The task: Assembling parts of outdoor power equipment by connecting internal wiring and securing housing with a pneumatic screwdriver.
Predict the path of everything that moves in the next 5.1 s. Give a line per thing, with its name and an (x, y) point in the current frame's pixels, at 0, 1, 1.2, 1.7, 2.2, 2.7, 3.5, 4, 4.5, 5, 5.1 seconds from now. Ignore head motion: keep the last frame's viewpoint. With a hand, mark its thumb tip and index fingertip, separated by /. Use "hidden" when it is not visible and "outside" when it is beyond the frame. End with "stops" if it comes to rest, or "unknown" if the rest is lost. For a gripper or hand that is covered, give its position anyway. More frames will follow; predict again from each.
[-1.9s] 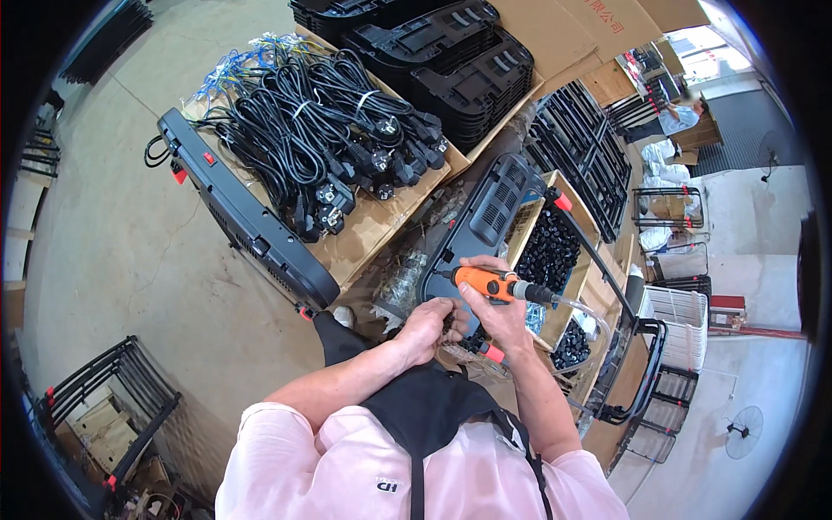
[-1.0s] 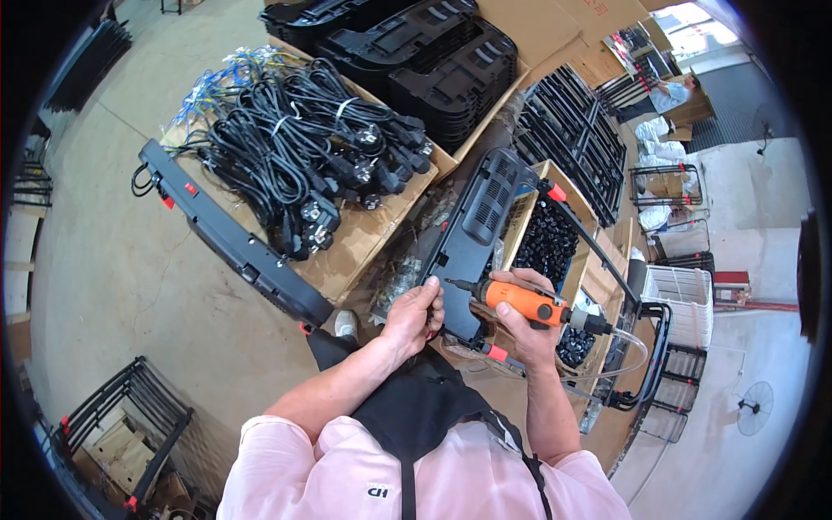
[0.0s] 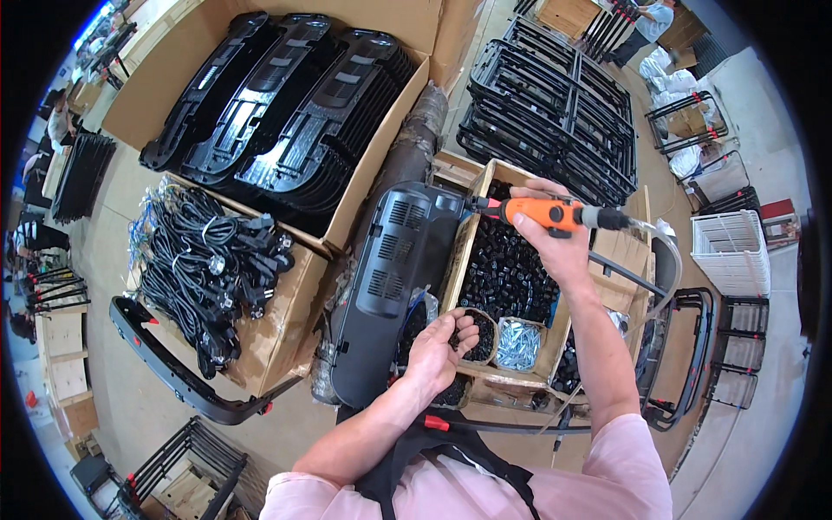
orange pneumatic screwdriver: (549, 213) (507, 176) (501, 163) (461, 139) (461, 126) (460, 147) (522, 174) (515, 182) (485, 156) (455, 148) (463, 148)
left hand: (447, 315)/(462, 312) (451, 236)/(462, 233) (446, 225)/(454, 224) (430, 216)/(434, 217) (422, 210)/(427, 207) (427, 218)/(437, 217) (432, 203)/(445, 206) (434, 197)/(446, 197) (446, 220)/(462, 216) (454, 239)/(472, 243) (450, 240)/(468, 245)
right hand: (517, 219)/(528, 186) (484, 191)/(485, 164) (482, 185)/(482, 159) (468, 179)/(460, 161) (466, 169)/(456, 156) (470, 185)/(462, 168) (497, 191)/(498, 160) (488, 193)/(490, 163) (456, 170)/(462, 140) (435, 170)/(436, 150) (438, 171)/(439, 150)

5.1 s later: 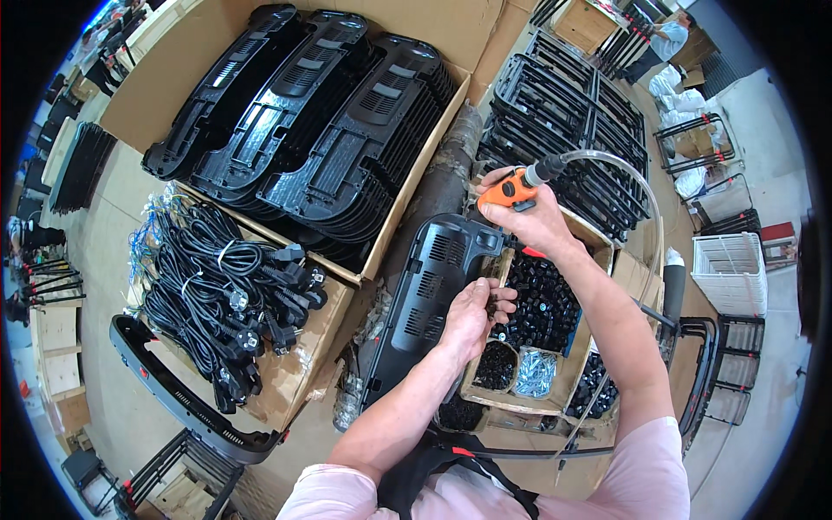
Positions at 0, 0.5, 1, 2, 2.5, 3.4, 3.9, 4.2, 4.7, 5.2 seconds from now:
orange pneumatic screwdriver: (514, 188) (514, 194) (531, 237) (464, 222) (460, 222) (584, 344) (631, 425) (620, 436) (604, 420) (574, 335)
left hand: (485, 277)/(502, 283) (471, 275)/(488, 278) (431, 256)/(446, 257) (457, 305)/(471, 305) (460, 351)/(473, 347) (474, 410)/(479, 412) (483, 412)/(471, 395) (491, 350)/(486, 346) (464, 311)/(460, 302) (473, 311)/(469, 304)
right hand: (486, 210)/(487, 187) (487, 214)/(488, 188) (496, 250)/(503, 204) (438, 240)/(444, 203) (435, 238)/(439, 215) (554, 351)/(568, 308) (617, 422)/(631, 398) (608, 435)/(620, 415) (591, 417)/(601, 397) (556, 336)/(565, 322)

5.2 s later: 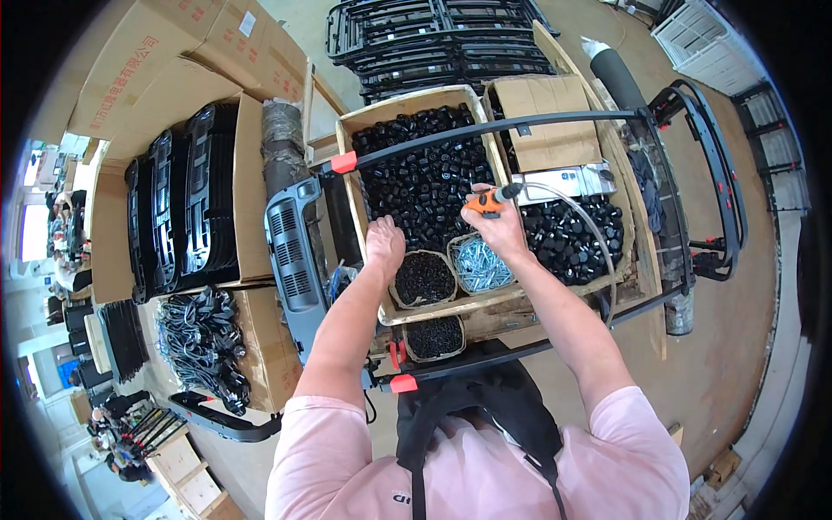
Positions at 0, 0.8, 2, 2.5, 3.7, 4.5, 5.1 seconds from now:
left hand: (395, 238)/(392, 234) (401, 279)/(412, 274) (403, 300)/(414, 296) (363, 324)/(377, 320) (332, 370)/(343, 354) (328, 328)/(341, 320) (311, 304)/(334, 297)
right hand: (468, 213)/(476, 193) (478, 266)/(475, 249) (407, 283)/(409, 282) (369, 313)/(371, 310) (312, 340)/(299, 328) (323, 318)/(320, 312) (309, 300)/(305, 288)

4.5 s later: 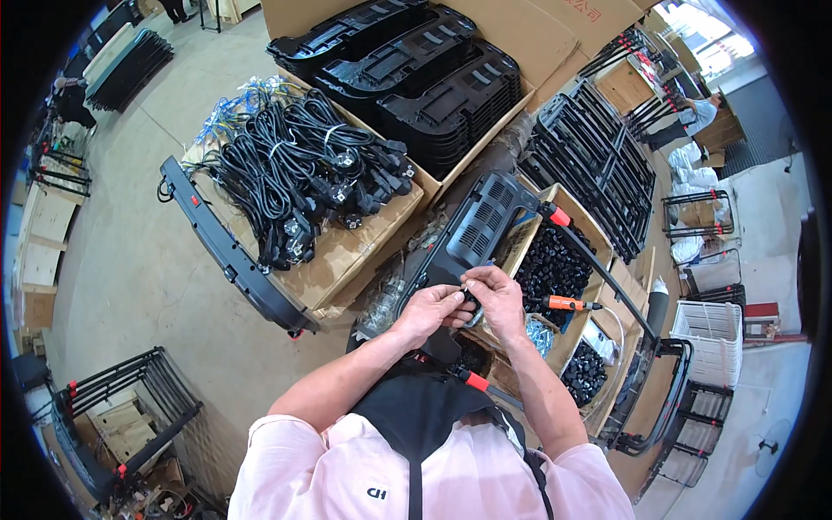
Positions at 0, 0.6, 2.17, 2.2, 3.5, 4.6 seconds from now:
orange pneumatic screwdriver: (566, 303) (566, 303) (566, 303) (566, 303) (566, 303) (552, 283)
handful of small black screws: hidden hidden hidden hidden (507, 313) (497, 333)
left hand: (460, 293)/(468, 295) (461, 263)/(476, 275) (498, 322)/(500, 329) (499, 322)/(500, 329) (501, 298)/(512, 303) (507, 315)/(513, 322)
right hand: (470, 283)/(468, 276) (478, 261)/(482, 251) (490, 321)/(488, 319) (490, 322)/(488, 320) (518, 324)/(517, 310) (531, 280)/(546, 278)

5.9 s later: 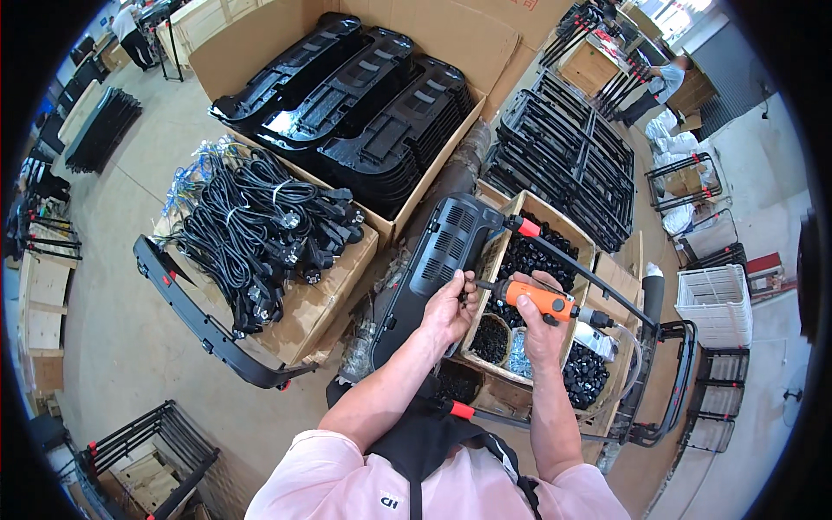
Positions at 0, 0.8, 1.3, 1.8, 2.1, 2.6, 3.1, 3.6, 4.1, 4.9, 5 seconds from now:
orange pneumatic screwdriver: (541, 300) (519, 271) (497, 216) (486, 202) (474, 192) (475, 187) (503, 248) (498, 239) (480, 222) (487, 254) (484, 296)
handful of small black screws: (463, 299) (456, 281) (464, 308) hidden hidden hidden (440, 271) (446, 277) (436, 303) (418, 346) (415, 340)
left hand: (458, 270)/(471, 275) (449, 258)/(464, 258) (458, 286)/(473, 292) (460, 292)/(473, 299) (462, 297)/(473, 302) (441, 270)/(452, 275) (428, 247)/(443, 249) (437, 255)/(451, 255) (453, 306)/(467, 305) (414, 318)/(428, 322) (409, 314)/(423, 319)
right hand: (523, 299)/(536, 274) (500, 271)/(518, 248) (478, 217)/(494, 198) (465, 208)/(478, 188) (453, 204)/(463, 186) (454, 201)/(464, 181) (483, 252)/(496, 225) (477, 242)/(493, 217) (460, 227)/(473, 204) (462, 262)/(476, 230) (463, 300)/(477, 264)

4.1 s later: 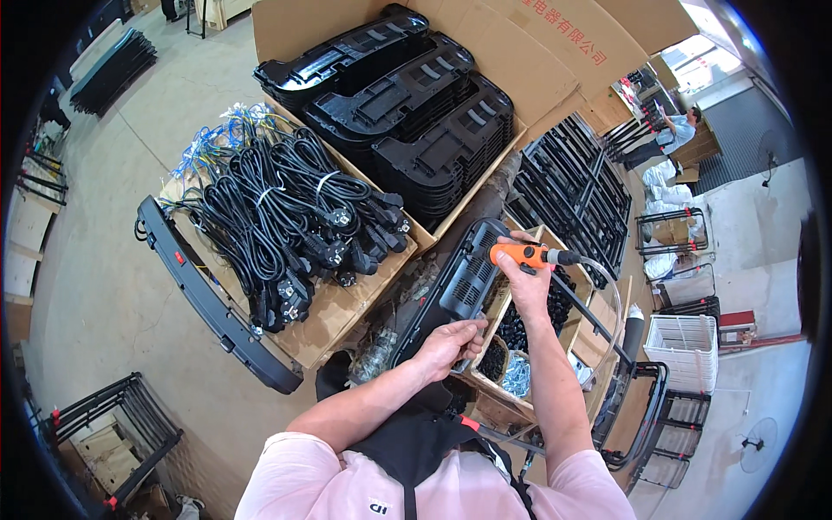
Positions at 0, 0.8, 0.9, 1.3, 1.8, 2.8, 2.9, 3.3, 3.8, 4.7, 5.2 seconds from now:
orange pneumatic screwdriver: (524, 256) (534, 287) (529, 324) (519, 358) (493, 338) (472, 331) (472, 330) (493, 361) (489, 364) (460, 360) (530, 390)
handful of small black screws: (457, 321) (436, 360) (433, 355) (436, 354) (436, 371) (426, 367) (425, 366) (420, 364) (419, 364) (426, 370) (419, 370)
left hand: (474, 327)/(485, 327) (436, 334)/(448, 339) (431, 329)/(443, 335) (432, 328)/(446, 332) (431, 350)/(444, 348) (427, 350)/(439, 350) (426, 348)/(437, 349) (411, 339)/(424, 342) (411, 342)/(424, 340) (423, 348)/(432, 350) (421, 350)/(436, 348)
right hand: (501, 256)/(513, 236) (507, 292)/(521, 264) (505, 327)/(519, 296) (498, 361)/(512, 331) (468, 343)/(483, 313) (447, 340)/(452, 315) (447, 340)/(455, 311) (468, 368)/(482, 334) (463, 372)/(477, 340) (436, 365)/(441, 341) (504, 394)/(525, 361)

